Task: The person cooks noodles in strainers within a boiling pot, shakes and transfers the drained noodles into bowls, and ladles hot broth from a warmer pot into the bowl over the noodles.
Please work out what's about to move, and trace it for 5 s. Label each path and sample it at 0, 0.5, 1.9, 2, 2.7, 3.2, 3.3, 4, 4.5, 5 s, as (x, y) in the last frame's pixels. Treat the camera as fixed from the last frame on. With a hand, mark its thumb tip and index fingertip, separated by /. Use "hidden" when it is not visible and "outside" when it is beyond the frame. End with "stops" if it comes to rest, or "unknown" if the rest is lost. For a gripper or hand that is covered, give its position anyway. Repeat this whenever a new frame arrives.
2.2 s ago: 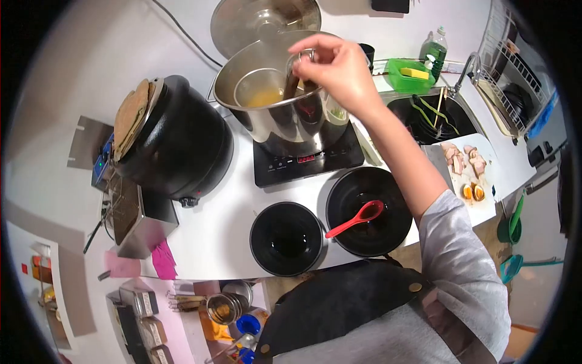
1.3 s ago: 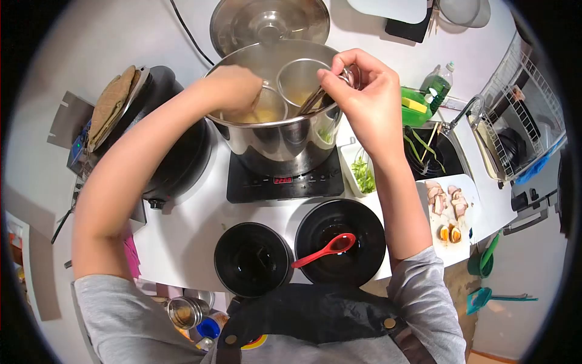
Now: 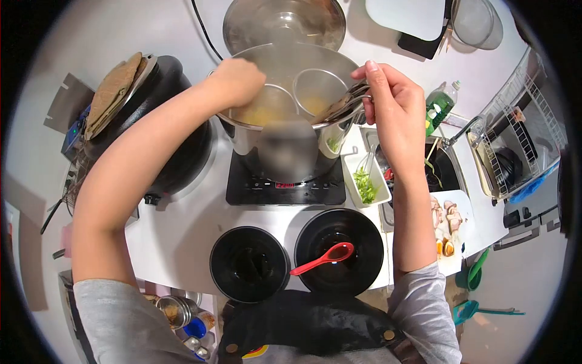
noodle strainer with light wooden handle: (266, 106) (265, 107) (273, 118) (273, 115) (270, 113) (263, 103) (260, 100) (262, 96) (266, 106) (259, 89)
noodle strainer with dark handle: (320, 94) (314, 94) (301, 76) (303, 75) (304, 82) (305, 64) (305, 59) (299, 34) (310, 77) (317, 71)
small metal fork: hidden hidden hidden hidden hidden (303, 57) (300, 43) (284, 11) (251, 115) (226, 52)
left hand: (243, 97)/(243, 97) (243, 92)/(246, 89) (303, 81)/(302, 81) (306, 73)/(304, 73) (306, 74)/(308, 71) (291, 46)/(295, 41) (282, 36)/(286, 30) outside (237, 100)/(237, 93) (212, 45)/(214, 40)
right hand: (367, 65)/(355, 84) (357, 68)/(353, 91) (351, 75)/(352, 96) (353, 76)/(354, 96) (356, 76)/(354, 101) (356, 90)/(350, 111) (357, 95)/(348, 113) (352, 100)/(345, 115) (341, 89)/(337, 108) (346, 100)/(339, 114)

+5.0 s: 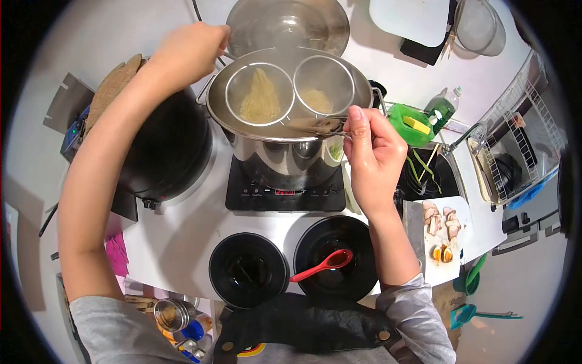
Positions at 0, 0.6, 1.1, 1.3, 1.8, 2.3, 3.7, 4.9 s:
noodle strainer with light wooden handle: (260, 95) (261, 101) (263, 100) (262, 96) (265, 115) (260, 107) stops
noodle strainer with dark handle: (324, 86) (324, 85) (325, 86) (326, 84) (322, 98) (319, 98) stops
small metal fork: (227, 57) (223, 67) (242, 79) (239, 66) hidden hidden hidden hidden
left hand: (214, 49)/(215, 44) (212, 60)/(212, 58) (228, 70)/(229, 66) (223, 57)/(224, 53) (302, 79)/(299, 75) (306, 80)/(304, 78) (173, 339)/(172, 327) unknown
right hand: (350, 112)/(343, 125) (354, 109)/(345, 123) (359, 111)/(350, 130) (358, 115)/(350, 131) (353, 117)/(342, 117) (357, 124)/(347, 115) (313, 344)/(309, 338) (322, 359)/(316, 355)

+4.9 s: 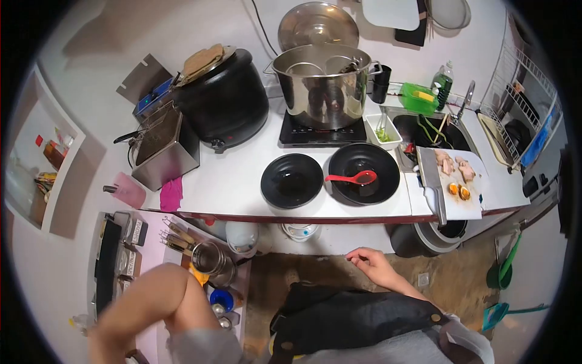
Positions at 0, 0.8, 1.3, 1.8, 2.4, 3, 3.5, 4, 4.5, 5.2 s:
metal soup warmer lid with brown oven mitt: (204, 63) (207, 66) (177, 33) (151, 120) (223, 189) stops
long metal ladle: hidden hidden hidden hidden hidden (187, 325) (188, 327) (189, 323) (89, 241) (192, 58)
right hand: (353, 259)/(347, 257) (313, 226)/(312, 224) (310, 218)/(308, 215) (327, 219)/(324, 218) (347, 262)/(344, 262) (246, 309)/(246, 308) (232, 342)/(230, 338) (253, 326)/(251, 320) (271, 259)/(265, 255) (303, 186)/(300, 182)

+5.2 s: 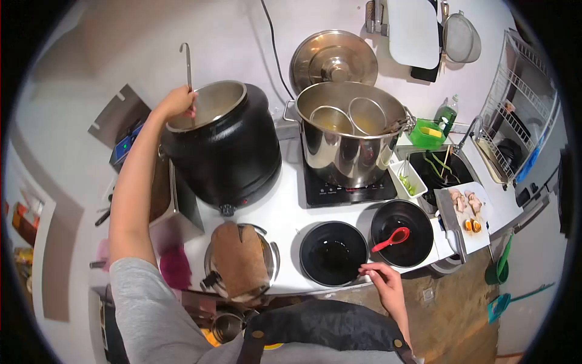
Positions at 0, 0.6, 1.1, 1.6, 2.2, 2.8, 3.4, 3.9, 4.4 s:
long metal ladle: (190, 96) (198, 86) (174, 82) (192, 88) (198, 90) (180, 78) (202, 87) (207, 87) (174, 85)
left hand: (196, 91)/(195, 97) (201, 79)/(204, 85) (160, 57)/(166, 66) (197, 88)/(194, 95) (202, 80)/(203, 85) (163, 51)/(169, 58) (205, 87)/(201, 92) (211, 82)/(214, 87) (165, 66)/(171, 71)
right hand: (369, 272)/(362, 267) (346, 258)/(339, 254) (352, 251)/(345, 248) (360, 249)/(354, 245) (368, 254)/(363, 250) unknown

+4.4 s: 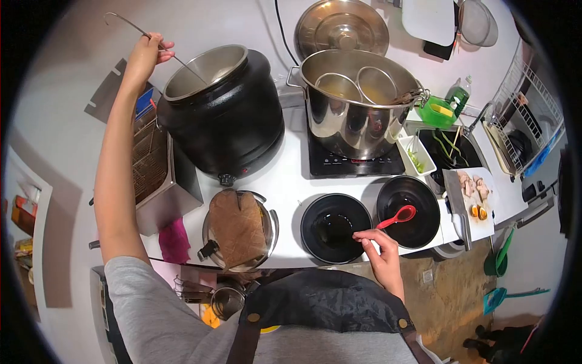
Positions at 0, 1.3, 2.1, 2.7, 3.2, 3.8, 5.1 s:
long metal ladle: (168, 53) (213, 42) (175, 78) (121, 38) outside (220, 355) hidden
left hand: (157, 34)/(164, 38) (218, 40)/(220, 46) (169, 79)/(183, 64) unknown
right hand: (364, 240)/(359, 235) (367, 240)/(362, 237) (359, 231)/(353, 227) (382, 246)/(376, 243) (316, 302)/(309, 302) outside (421, 258)/(419, 254)

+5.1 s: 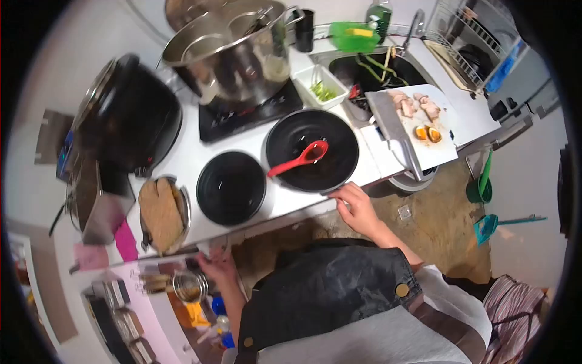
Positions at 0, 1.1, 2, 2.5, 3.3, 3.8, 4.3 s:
noodle strainer with light wooden handle: (206, 47) (206, 47) (201, 49) (212, 53) (185, 16) (186, 35) (185, 36)
noodle strainer with dark handle: (249, 25) (249, 25) (245, 26) (246, 33) outside outside outside
left hand: (199, 254)/(205, 248) (183, 230)/(187, 241) (252, 35)/(247, 35) (161, 4)/(165, 20) unknown
right hand: (340, 201)/(335, 197) (366, 168)/(366, 158) (249, 11)/(251, 14) outside unknown

